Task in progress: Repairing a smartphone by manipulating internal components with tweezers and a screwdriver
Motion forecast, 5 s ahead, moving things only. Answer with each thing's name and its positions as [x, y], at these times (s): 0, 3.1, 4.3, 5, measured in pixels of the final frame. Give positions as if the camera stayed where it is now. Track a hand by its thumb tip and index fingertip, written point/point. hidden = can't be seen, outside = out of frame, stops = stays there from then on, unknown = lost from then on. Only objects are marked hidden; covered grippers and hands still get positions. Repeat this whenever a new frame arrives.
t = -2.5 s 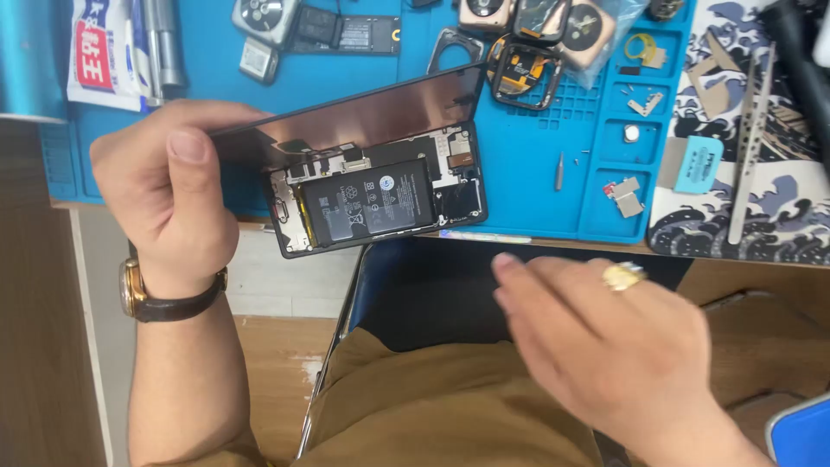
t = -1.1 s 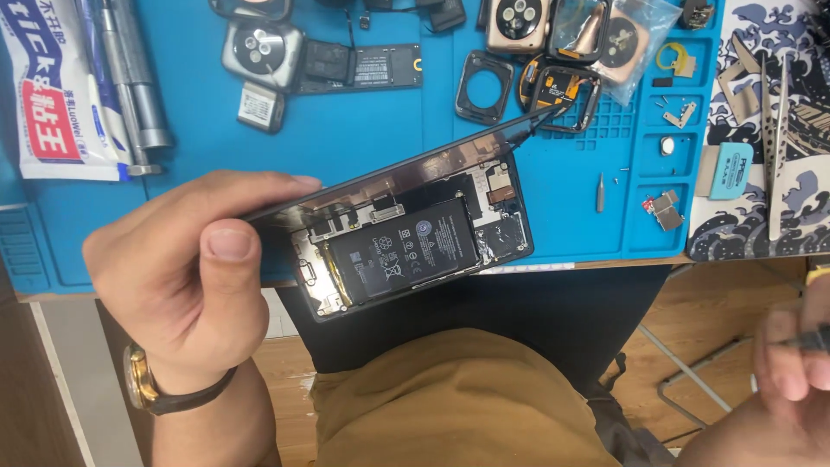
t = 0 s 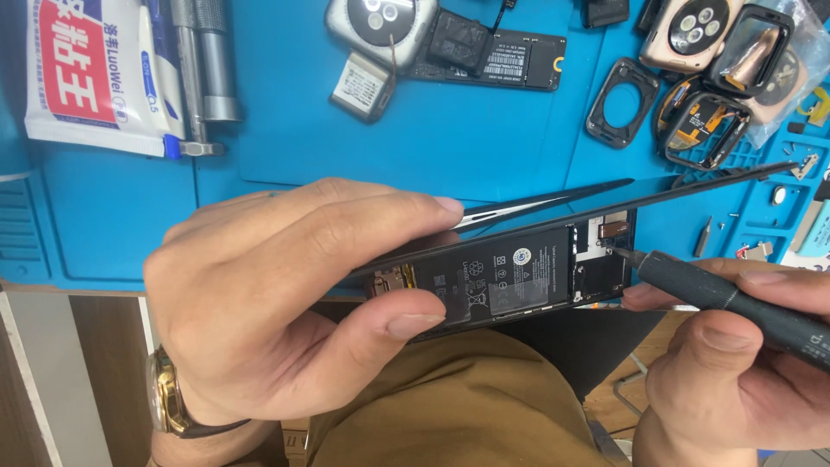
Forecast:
opened black smartphone: [499, 266] [536, 292] [492, 272] [497, 266]
metal tweezers: hidden hidden [499, 322] [593, 309]
left hand: [422, 302]/[439, 217] [422, 258]/[402, 188] [443, 256]/[487, 245] [460, 256]/[485, 239]

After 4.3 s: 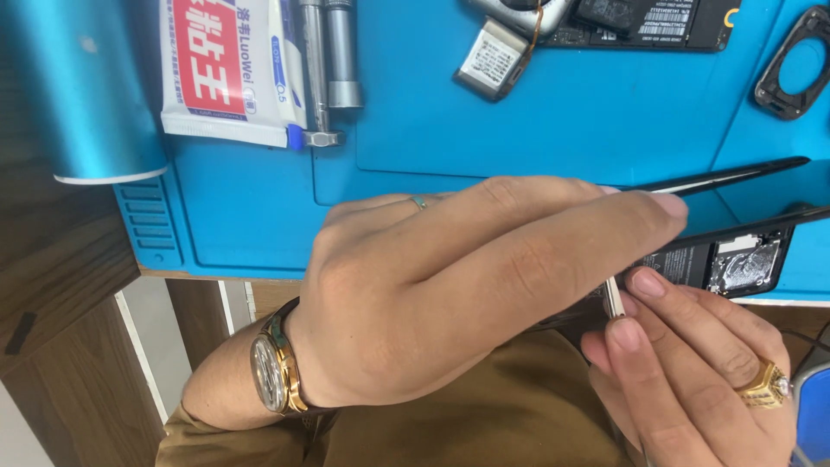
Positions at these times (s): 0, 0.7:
metal tweezers: [615, 304] [757, 299]
left hand: [591, 234]/[655, 221] [613, 233]/[657, 214]
right hand: [581, 337]/[615, 326] outside/[779, 297]

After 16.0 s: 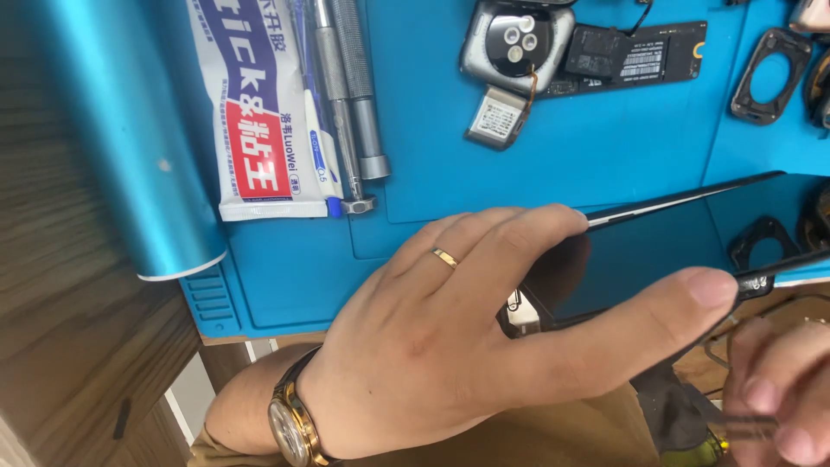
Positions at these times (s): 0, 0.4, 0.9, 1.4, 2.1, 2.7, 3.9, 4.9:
opened black smartphone: [661, 253] [716, 300] [611, 326] [669, 305] [652, 280] [653, 286] [645, 283] [643, 282]
metal tweezers: hidden [671, 375] [718, 372] [762, 369] [663, 366] [682, 367] [611, 357] [614, 377]
left hand: [626, 301]/[680, 286] [564, 291]/[645, 278] [526, 434]/[508, 401] [606, 427]/[590, 359] [589, 372]/[606, 345] [641, 425]/[608, 344] [581, 378]/[584, 332] [582, 378]/[586, 324]

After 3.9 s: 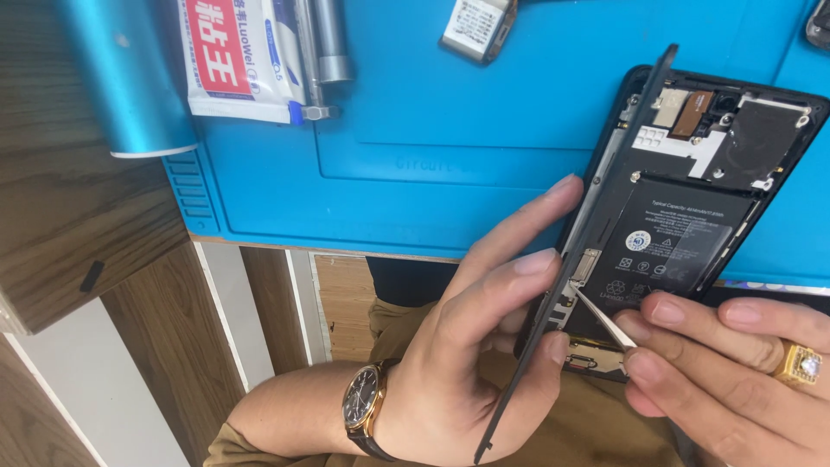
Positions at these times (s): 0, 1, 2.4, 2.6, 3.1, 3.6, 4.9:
opened black smartphone: [655, 227] [651, 224] [641, 222] [629, 224] [622, 227] [635, 229] [637, 220]
metal tweezers: [625, 340] [619, 359] [627, 357] [611, 356] [615, 355] [645, 350] [723, 349]
left hand: [557, 336]/[553, 268] [557, 334]/[557, 259] [546, 329]/[547, 259] [548, 330]/[544, 256] [541, 336]/[544, 249] [541, 332]/[548, 255] [543, 330]/[544, 249]
right hand: [647, 397]/[631, 353] [616, 420]/[617, 375] [632, 426]/[628, 377] [598, 405]/[605, 373] [603, 400]/[610, 369] [663, 433]/[645, 377] [778, 433]/[757, 380]

